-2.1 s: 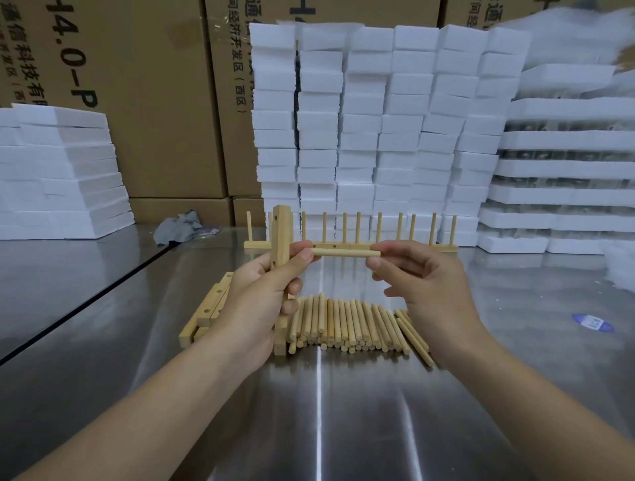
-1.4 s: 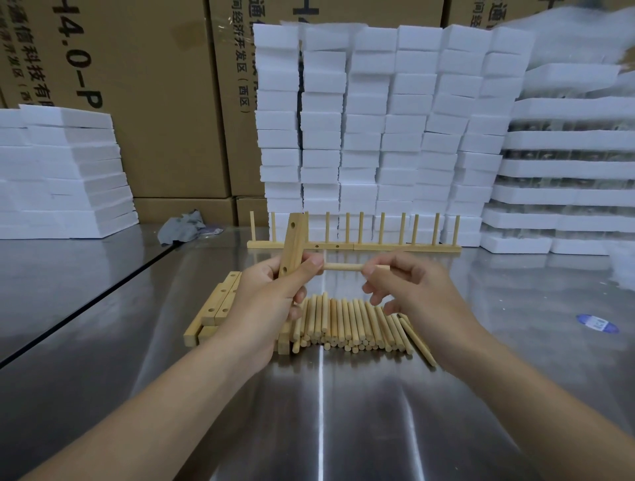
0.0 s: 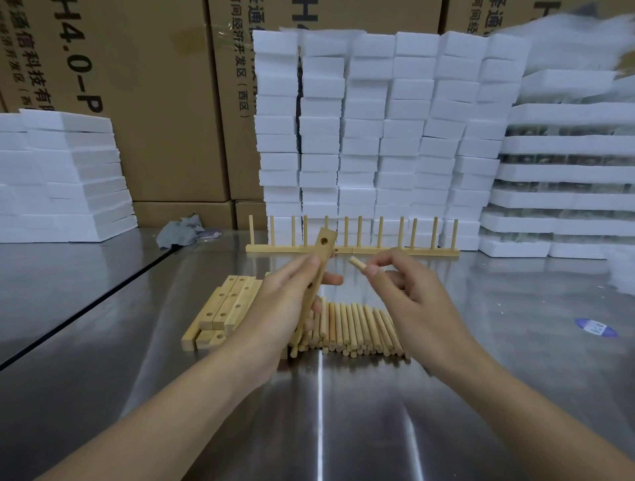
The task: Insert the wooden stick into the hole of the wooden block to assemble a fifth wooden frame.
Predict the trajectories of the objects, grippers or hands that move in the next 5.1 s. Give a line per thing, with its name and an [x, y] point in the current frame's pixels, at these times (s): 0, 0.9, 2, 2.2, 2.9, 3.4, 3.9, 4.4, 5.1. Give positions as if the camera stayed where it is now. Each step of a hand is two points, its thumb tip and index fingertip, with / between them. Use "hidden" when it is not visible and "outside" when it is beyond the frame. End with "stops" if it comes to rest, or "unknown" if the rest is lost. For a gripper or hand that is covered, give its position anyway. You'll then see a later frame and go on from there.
pale wooden block with holes: [313, 283] [328, 292] [331, 289] [331, 280] [332, 290] [342, 287] [332, 290] [340, 299] [281, 305]
round wooden stick: [370, 271] [373, 279] [359, 293] [355, 285] [353, 299] [352, 298] [350, 297] [361, 309] [317, 253]
left hand: [318, 253]/[337, 252] [346, 285]/[350, 250] [332, 273]/[358, 279] [326, 261]/[352, 271] [330, 273]/[347, 260] [337, 270]/[349, 253] [322, 270]/[350, 281] [335, 280]/[356, 298] [274, 254]/[294, 255]
right hand: [372, 262]/[365, 274] [371, 264]/[357, 291] [353, 280]/[352, 308] [350, 278]/[352, 306] [352, 290]/[348, 315] [346, 288]/[342, 324] [354, 278]/[352, 317] [354, 287]/[355, 324] [355, 309]/[355, 304]

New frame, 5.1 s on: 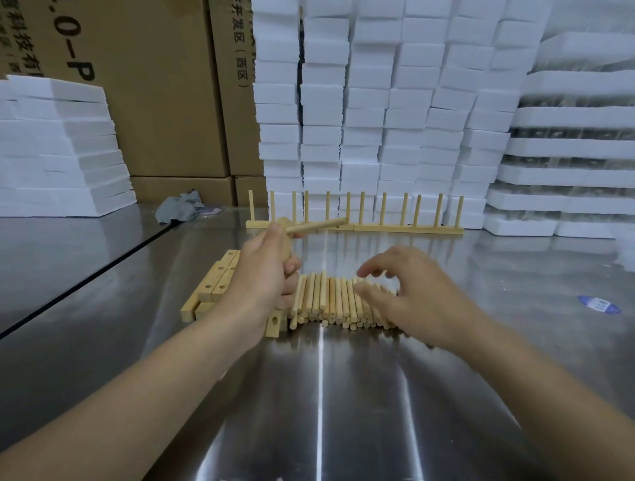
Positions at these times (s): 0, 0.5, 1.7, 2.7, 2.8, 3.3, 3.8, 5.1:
pale wooden block with holes: [280, 278] [280, 280] [291, 285] [307, 290] [309, 290] [320, 263] [326, 257] [300, 250]
round wooden stick: [317, 226] [310, 224] [322, 227] [354, 238] [361, 243] [377, 247] [378, 257] [355, 242]
round wooden stick: hidden hidden [334, 279] [348, 290] [350, 291] [346, 294] [358, 304] [332, 292]
left hand: [273, 225]/[294, 228] [271, 231]/[300, 241] [288, 235]/[315, 245] [308, 229]/[349, 248] [311, 228]/[352, 250] [330, 218]/[346, 234] [343, 236]/[346, 246] [320, 214]/[313, 234]
right hand: [355, 282]/[355, 277] [336, 318]/[335, 295] [332, 268]/[330, 276] [323, 284]/[322, 297] [323, 284]/[321, 299] [328, 273]/[328, 298] [338, 284]/[320, 290] [317, 270]/[314, 299]

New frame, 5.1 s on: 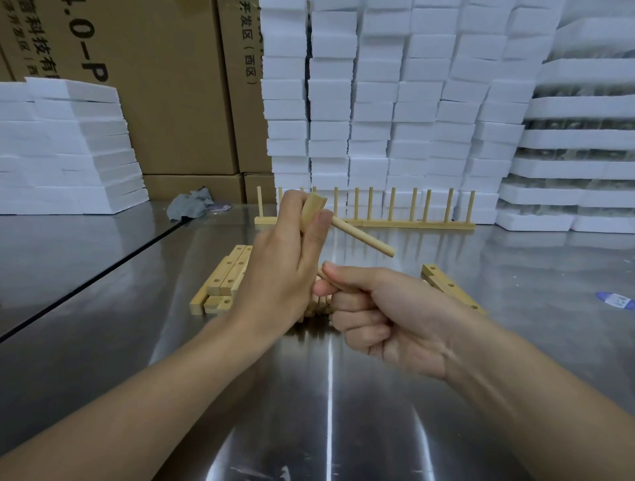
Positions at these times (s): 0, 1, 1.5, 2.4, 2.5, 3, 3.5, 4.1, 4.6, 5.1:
pale wooden block with holes: [306, 243] [256, 264] [257, 265] [277, 272] [278, 271] [286, 266] [295, 253] [304, 244] [290, 243] [285, 254]
round wooden stick: [361, 235] [253, 183] [248, 186] [284, 194] [284, 192] [321, 193] [348, 212] [369, 215] [349, 198] [269, 189]
round wooden stick: [338, 285] [269, 212] [262, 210] [295, 227] [294, 224] [323, 239] [346, 263] [358, 271] [350, 254] [304, 213]
round wooden stick: hidden hidden [315, 241] [319, 299] [319, 299] [314, 311] [322, 318] [324, 322] [342, 312] [341, 242]
left hand: [326, 207]/[319, 227] [234, 201]/[258, 225] [237, 205]/[262, 226] [266, 209]/[286, 241] [266, 205]/[286, 238] [281, 194]/[303, 220] [303, 193]/[321, 221] [313, 183]/[323, 211] [297, 183]/[308, 212] [242, 208]/[277, 221]
right hand: [323, 263]/[319, 292] [324, 304]/[321, 279] [350, 239]/[351, 233] [307, 300]/[302, 295] [303, 296]/[299, 294] [296, 308]/[303, 306] [304, 302]/[319, 341] [302, 305]/[319, 322] [314, 292]/[328, 301] [313, 278]/[315, 264]

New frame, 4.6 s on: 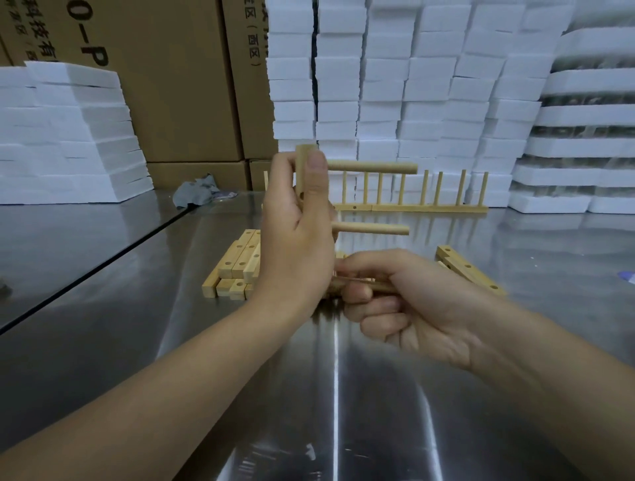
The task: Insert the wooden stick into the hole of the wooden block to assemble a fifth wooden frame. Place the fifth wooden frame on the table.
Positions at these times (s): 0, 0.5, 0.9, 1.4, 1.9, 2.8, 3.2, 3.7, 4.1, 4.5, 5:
pale wooden block with holes: [308, 216] [302, 231] [361, 199] [269, 170] hidden hidden [291, 203] stops
darker wooden block with holes: [219, 270] [219, 270] [219, 270] [219, 270] [219, 270] [219, 270] [219, 270] [214, 277] [202, 273] [185, 174] [370, 207]
round wooden stick: [371, 167] [288, 163] [323, 150] [227, 148] hidden hidden [267, 183] stops
round wooden stick: [370, 228] [324, 189] [373, 157] [262, 143] hidden hidden [288, 185] stops
round wooden stick: [367, 285] [366, 217] [419, 162] [299, 139] hidden hidden [310, 186] stops
left hand: [315, 152]/[326, 185] [254, 185]/[290, 199] [325, 190]/[319, 174] [242, 172]/[245, 165] unknown
right hand: [332, 268]/[347, 277] [330, 255]/[332, 240] [412, 195]/[421, 180] [383, 226]/[382, 204] unknown

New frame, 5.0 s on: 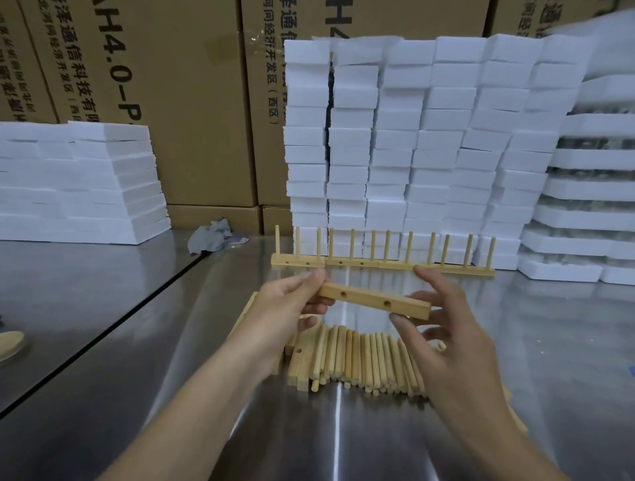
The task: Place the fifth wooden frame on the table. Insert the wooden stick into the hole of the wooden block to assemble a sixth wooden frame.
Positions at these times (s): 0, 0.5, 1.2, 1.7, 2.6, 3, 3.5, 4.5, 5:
darker wooden block with holes: [372, 300] [367, 292] [295, 294] [296, 295] [325, 307] [343, 324] [351, 324] [339, 366] [311, 347]
round wooden stick: hidden hidden hidden hidden [386, 325] [401, 315] [410, 319] [403, 352] [370, 316]
left hand: [319, 273]/[334, 288] [328, 261]/[337, 284] [286, 268]/[308, 273] [289, 270]/[310, 276] [326, 281]/[353, 283] [354, 288]/[372, 293] [368, 293]/[387, 279] [391, 298]/[376, 343] [343, 273]/[333, 305]
right hand: [396, 319]/[411, 274] [419, 294]/[396, 319] [339, 386]/[340, 334] [335, 377]/[322, 369] [375, 324]/[372, 304] [392, 313]/[392, 314] [398, 309]/[401, 325] [385, 328]/[390, 308] [380, 320]/[380, 329]

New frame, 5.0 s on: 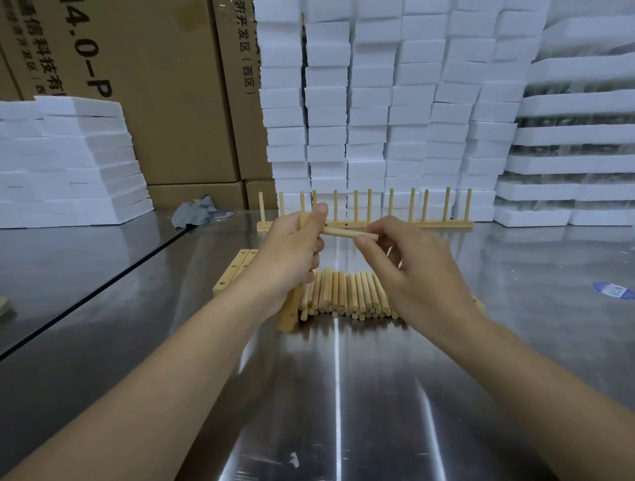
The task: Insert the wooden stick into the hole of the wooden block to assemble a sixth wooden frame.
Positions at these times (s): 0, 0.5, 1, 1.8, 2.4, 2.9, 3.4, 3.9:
darker wooden block with holes: [298, 277] [298, 271] [265, 248] [269, 260] [294, 264] [297, 269] [304, 270] [305, 269]
round wooden stick: [350, 233] [350, 234] [307, 206] [257, 187] [287, 196] [293, 201] [314, 203] [311, 203]
round wooden stick: hidden hidden hidden [321, 265] [337, 274] [333, 280] [338, 244] [331, 245]
left hand: [323, 203]/[316, 233] [326, 198]/[320, 235] [271, 181]/[275, 213] [253, 202]/[252, 217] [282, 200]/[298, 213] [283, 206]/[305, 218] [295, 203]/[320, 216] [293, 203]/[319, 216]
right hand: [360, 235]/[361, 245] [365, 224]/[366, 267] [342, 247]/[342, 276] [320, 256]/[320, 249] [330, 257]/[305, 244] [331, 256]/[314, 240] [357, 231]/[364, 223] [343, 242]/[347, 229]

